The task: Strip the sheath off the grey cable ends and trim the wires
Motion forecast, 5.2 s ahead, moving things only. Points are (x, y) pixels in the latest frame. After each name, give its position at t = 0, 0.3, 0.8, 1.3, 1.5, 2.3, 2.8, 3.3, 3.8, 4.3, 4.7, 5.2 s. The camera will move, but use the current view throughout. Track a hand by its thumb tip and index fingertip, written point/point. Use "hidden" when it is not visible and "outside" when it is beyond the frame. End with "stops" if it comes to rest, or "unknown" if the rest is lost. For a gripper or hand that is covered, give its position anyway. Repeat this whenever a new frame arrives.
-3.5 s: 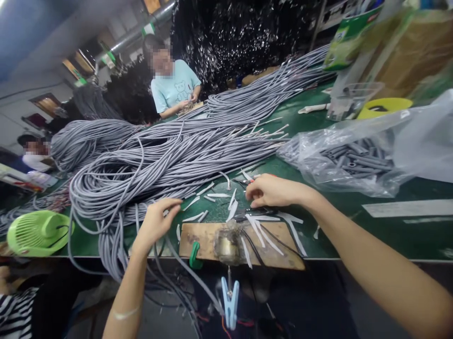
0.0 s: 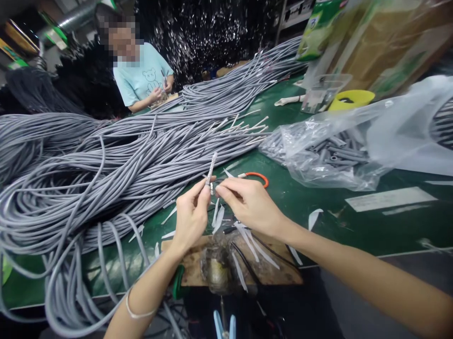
grey cable with stripped end: (208, 183) (212, 184) (211, 185) (215, 187) (215, 189) (212, 192) (212, 191) (200, 178) (209, 184) (211, 188) (204, 186) (202, 178)
left hand: (210, 186)/(215, 179) (214, 188)/(220, 182) (214, 190)/(220, 183) (216, 193)/(223, 186) (214, 194)/(221, 186) (210, 197)/(212, 188) (210, 195)/(215, 189) (203, 182)/(205, 183) (209, 189)/(211, 186) (210, 190)/(215, 185) (204, 186)/(207, 185) (201, 185)/(203, 183)
right hand: (218, 186)/(222, 202) (219, 187)/(225, 203) (220, 187)/(231, 205) (219, 188)/(222, 205) (221, 191)/(220, 201) (218, 193)/(217, 200) (219, 192)/(217, 199) (222, 178)/(225, 191) (219, 184)/(218, 192) (218, 187)/(221, 200) (209, 210)/(211, 217) (220, 179)/(219, 184)

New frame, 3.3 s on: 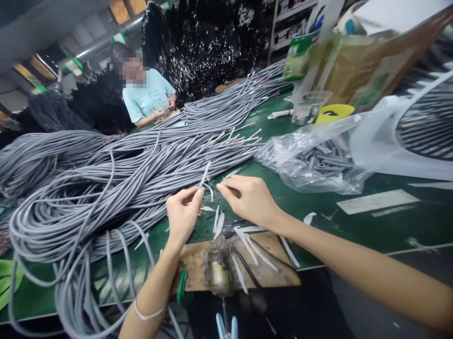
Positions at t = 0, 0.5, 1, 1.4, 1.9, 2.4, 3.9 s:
grey cable with stripped end: (201, 186) (209, 190) (211, 194) (205, 193) (202, 185) (213, 191) (210, 196)
left hand: (203, 189)/(205, 190) (209, 194)/(211, 192) (210, 195)/(214, 192) (204, 193)/(208, 192) (201, 191)/(203, 190) (210, 197)/(212, 192) (209, 201)/(215, 195)
right hand: (220, 184)/(224, 196) (217, 190)/(217, 198) (216, 192)/(220, 205) (208, 212)/(211, 220) (218, 186)/(217, 190) (218, 188)/(218, 195) (215, 197)/(218, 209)

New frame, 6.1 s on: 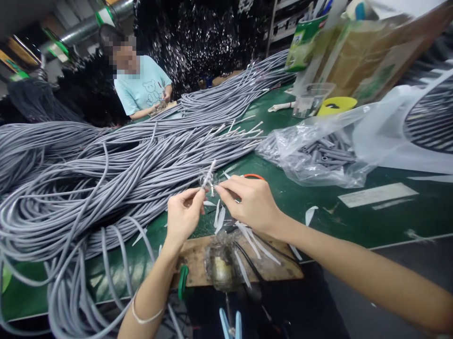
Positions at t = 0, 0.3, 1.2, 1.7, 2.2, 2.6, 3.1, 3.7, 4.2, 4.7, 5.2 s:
grey cable with stripped end: (205, 186) (206, 190) (212, 194) (209, 194) (184, 181) (203, 190) (205, 194) (211, 199) (204, 197) (204, 199) (197, 197)
thin metal pick: hidden hidden hidden hidden hidden (219, 181) (220, 179) hidden hidden (232, 195) hidden
left hand: (207, 190)/(210, 195) (208, 194)/(208, 192) (210, 199)/(214, 195) (210, 196)/(214, 193) (185, 182)/(192, 190) (205, 194)/(203, 209) (204, 197)/(204, 202) (210, 200)/(209, 196) (201, 196)/(212, 194) (202, 198)/(200, 171) (196, 198)/(177, 168)
right hand: (218, 187)/(217, 194) (218, 188)/(219, 195) (210, 188)/(220, 205) (227, 165)/(231, 180) unknown

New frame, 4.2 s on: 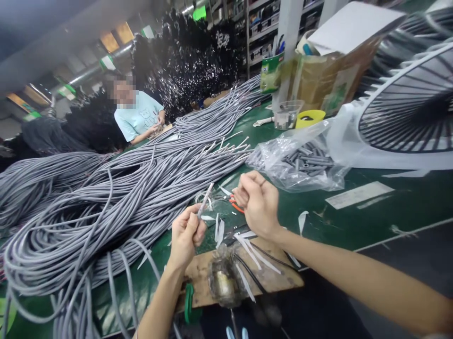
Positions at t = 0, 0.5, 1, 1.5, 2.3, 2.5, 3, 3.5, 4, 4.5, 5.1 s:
grey cable with stripped end: (200, 213) (200, 215) (194, 213) (196, 210) (205, 214) (207, 217) (200, 215) (195, 210) (191, 207) (200, 210) (205, 211)
left hand: (197, 212)/(207, 210) (197, 214)/(196, 189) (192, 215)/(175, 188) (194, 210)/(198, 203) (202, 214)/(208, 209) (204, 215)/(202, 214) (200, 212)/(192, 210) (193, 215)/(200, 204) (189, 215)/(200, 212) (199, 218)/(205, 200) (202, 220)/(215, 206)
right hand: (235, 178)/(245, 192) (211, 209)/(205, 210) (213, 212)/(210, 223) (212, 200)/(213, 206) (212, 205)/(213, 212) (208, 209)/(215, 220) (220, 196)/(225, 205) (205, 185)/(207, 194) (205, 194)/(199, 199) (213, 192)/(206, 195) (214, 194)/(205, 194)

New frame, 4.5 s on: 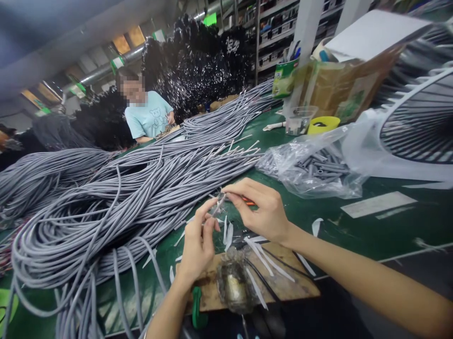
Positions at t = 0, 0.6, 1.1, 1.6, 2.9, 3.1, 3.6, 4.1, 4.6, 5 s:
grey cable with stripped end: (214, 210) (219, 211) (224, 216) (213, 196) (202, 203) (210, 201) (209, 200) (222, 203) (221, 201) (218, 205)
thin metal pick: hidden hidden hidden hidden (228, 202) (235, 204) hidden hidden hidden (242, 216)
left hand: (211, 219)/(219, 201) (215, 220)/(228, 207) (220, 230)/(226, 217) (219, 202)/(218, 188) (216, 202)/(190, 179) (215, 205)/(195, 184) (214, 204)/(211, 208) (226, 208)/(219, 216) (223, 203)/(225, 198) (225, 207)/(225, 200)
right hand: (229, 192)/(222, 195) (231, 194)/(221, 194) (235, 182)/(228, 168) (221, 195)/(224, 198) (217, 202)/(223, 188) (220, 201)/(218, 187) (216, 212)/(230, 222) (221, 198)/(224, 204) (224, 202)/(223, 209) (229, 201)/(224, 208)

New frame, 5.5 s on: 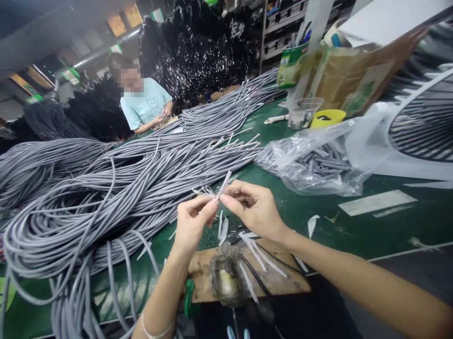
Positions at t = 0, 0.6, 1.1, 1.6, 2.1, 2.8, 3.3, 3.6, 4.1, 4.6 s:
grey cable with stripped end: (217, 199) (217, 200) (208, 211) (211, 208) (211, 204) (209, 201) (214, 203) (213, 199) (211, 196) (208, 209)
thin metal pick: hidden hidden (259, 224) (233, 220) (237, 211) (256, 186) (225, 197) hidden hidden hidden
left hand: (219, 201)/(222, 208) (218, 201)/(215, 201) (210, 191)/(208, 201) (203, 191)/(202, 201) (155, 184)/(158, 189) (209, 201)/(187, 178) (215, 205)/(195, 178) (213, 200)/(192, 195) (208, 196)/(209, 195) (195, 193)/(199, 197)
right hand: (221, 197)/(222, 201) (221, 186)/(226, 189) (234, 198)/(237, 200) (215, 203)/(214, 209) (215, 199)/(215, 204) (247, 168)/(246, 178) (224, 195)/(219, 196) (227, 194)/(221, 196) (216, 192)/(222, 194) (210, 206)/(219, 218)

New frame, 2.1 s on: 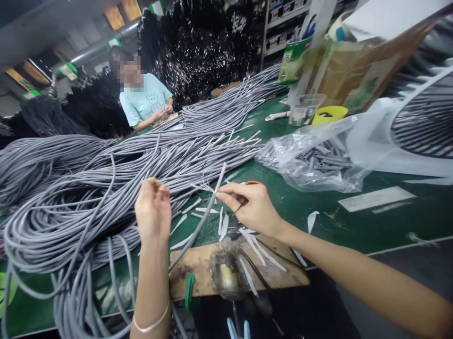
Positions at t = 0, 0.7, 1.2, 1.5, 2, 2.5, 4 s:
thin metal pick: (239, 206) (259, 181) (227, 193) hidden hidden hidden (248, 267)
left hand: (157, 179)/(160, 184) (211, 196)/(189, 173) (216, 200)/(197, 173) (215, 196)/(194, 190) (210, 191)/(211, 190) (197, 188)/(201, 192) (213, 193)/(216, 203)
right hand: (217, 194)/(217, 200) (250, 163)/(249, 173) (226, 190)/(220, 191) (229, 190)/(223, 191) (218, 187)/(224, 190) (212, 201)/(220, 214) (220, 244)/(223, 239)

